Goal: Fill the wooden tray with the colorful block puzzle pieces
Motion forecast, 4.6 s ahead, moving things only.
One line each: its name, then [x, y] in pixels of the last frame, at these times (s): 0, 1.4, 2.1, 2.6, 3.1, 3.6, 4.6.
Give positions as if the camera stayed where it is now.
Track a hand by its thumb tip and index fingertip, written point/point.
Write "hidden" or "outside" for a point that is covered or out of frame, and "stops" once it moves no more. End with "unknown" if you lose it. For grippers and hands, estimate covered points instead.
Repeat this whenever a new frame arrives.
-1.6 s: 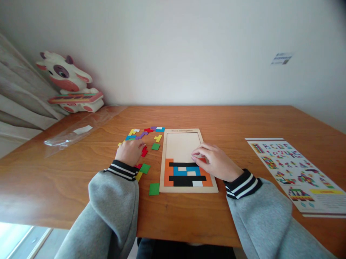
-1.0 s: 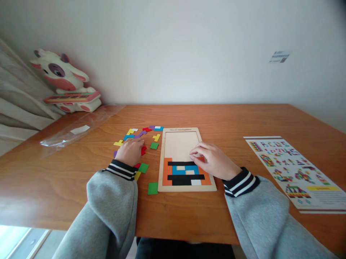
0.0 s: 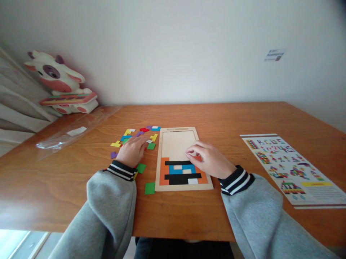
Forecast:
small white block: [149, 141] [183, 165] [183, 167] hidden hidden hidden hidden
left hand: [145, 143]/[150, 140] [178, 163]/[181, 161] [178, 167]/[182, 165] [178, 167]/[181, 166] [177, 164]/[181, 164] [169, 155]/[174, 154] [155, 136]/[157, 129]
right hand: [188, 155]/[187, 155] [184, 166]/[185, 166] [184, 171]/[188, 171] [184, 168]/[184, 157] [184, 167]/[185, 157] [184, 161]/[185, 157] [187, 153]/[187, 153]

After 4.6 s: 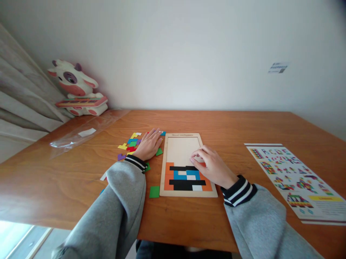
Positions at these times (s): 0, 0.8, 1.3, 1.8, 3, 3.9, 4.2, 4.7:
white rectangular block: hidden hidden hidden hidden hidden [163, 145] [186, 157] [186, 170]
green square block: [159, 152] [157, 161] [157, 161] [157, 161] [157, 161] [157, 161] hidden hidden
left hand: [161, 140]/[162, 133] [152, 145]/[158, 143] [149, 144]/[153, 144] [151, 144]/[154, 146] [153, 143]/[153, 139] [167, 147]/[165, 146] [185, 158]/[183, 157] [180, 160]/[182, 157]
right hand: [192, 159]/[192, 159] [192, 160]/[191, 157] [192, 160]/[191, 157] [192, 161]/[191, 157] [193, 160]/[191, 157] [192, 160]/[190, 157] [187, 161]/[187, 160] [186, 169]/[188, 172]

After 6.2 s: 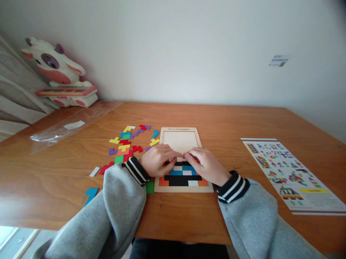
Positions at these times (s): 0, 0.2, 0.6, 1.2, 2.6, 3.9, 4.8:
purple L-shaped block: [139, 131] [139, 131] [139, 131] [139, 131] hidden [144, 138] [145, 139]
purple L-shaped block: [134, 135] [134, 135] [134, 135] [134, 135] hidden [139, 141] hidden
green square block: [150, 187] [150, 187] [150, 187] [150, 187] [150, 174] [150, 165] [150, 165]
left hand: [175, 160]/[185, 157] [175, 161]/[186, 158] [175, 157]/[182, 155] [167, 149]/[174, 144] [149, 171]/[143, 148] [144, 141]/[148, 137] [147, 139]/[152, 137]
right hand: [185, 154]/[185, 161] [185, 154]/[184, 161] [187, 153]/[184, 158] [196, 147]/[189, 139] [190, 152]/[188, 143] stops

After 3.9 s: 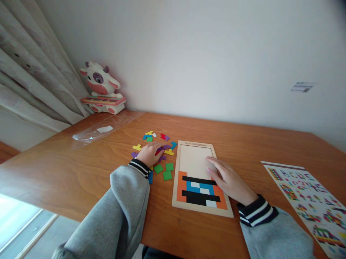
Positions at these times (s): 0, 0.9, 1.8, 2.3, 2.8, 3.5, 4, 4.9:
purple L-shaped block: [164, 147] [165, 149] [164, 147] [165, 149] [166, 149] [201, 173] [204, 166] [210, 162]
purple L-shaped block: [159, 150] hidden [161, 148] [162, 151] [163, 151] [180, 158] [198, 165] [190, 168]
left hand: [164, 150]/[167, 147] [167, 149]/[171, 148] [166, 149]/[167, 147] [170, 150]/[169, 150] [168, 150]/[170, 147] [200, 176]/[207, 171] [197, 172]/[203, 169] [191, 169]/[195, 169]
right hand: [209, 169]/[204, 159] [208, 170]/[205, 160] [208, 171]/[204, 161] [207, 171]/[203, 162] [207, 171]/[204, 161] [203, 171]/[196, 166] [206, 167]/[202, 163] [211, 163]/[211, 160]

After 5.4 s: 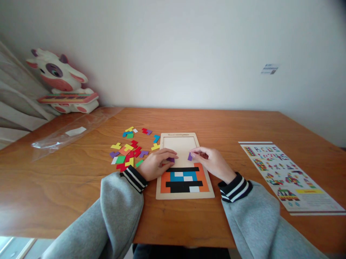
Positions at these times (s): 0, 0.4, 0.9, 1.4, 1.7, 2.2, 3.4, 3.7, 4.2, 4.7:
purple L-shaped block: [191, 156] [191, 162] [192, 162] [192, 163] stops
left hand: [173, 163]/[178, 159] [172, 159]/[178, 158] [174, 162]/[178, 159] [173, 162]/[178, 160] [173, 163]/[178, 160] [173, 163]/[178, 161] [154, 145]/[151, 138] [141, 139]/[135, 131] [146, 143]/[147, 134] [147, 148]/[150, 143]
right hand: [191, 155]/[189, 154] [189, 158]/[188, 160] [187, 162]/[190, 162] [189, 162]/[192, 162] [190, 158]/[193, 161] [190, 160]/[192, 161] stops

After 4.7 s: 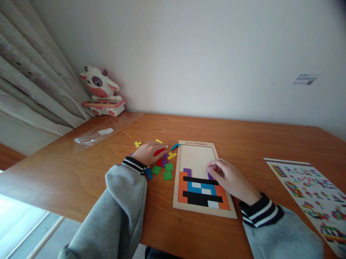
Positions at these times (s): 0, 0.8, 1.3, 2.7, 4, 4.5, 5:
red block: hidden hidden hidden [139, 171] [139, 175] [143, 184] [186, 213]
left hand: [166, 153]/[168, 149] [164, 158]/[162, 147] [176, 161]/[179, 151] [150, 149]/[152, 146] [139, 177]/[141, 171] [140, 187]/[142, 183] [187, 218]/[181, 207]
right hand: [208, 168]/[208, 170] [208, 169]/[208, 170] [208, 168]/[208, 170] [209, 169]/[209, 170] [227, 214]/[223, 190] [233, 234]/[223, 210] [239, 249]/[230, 230]

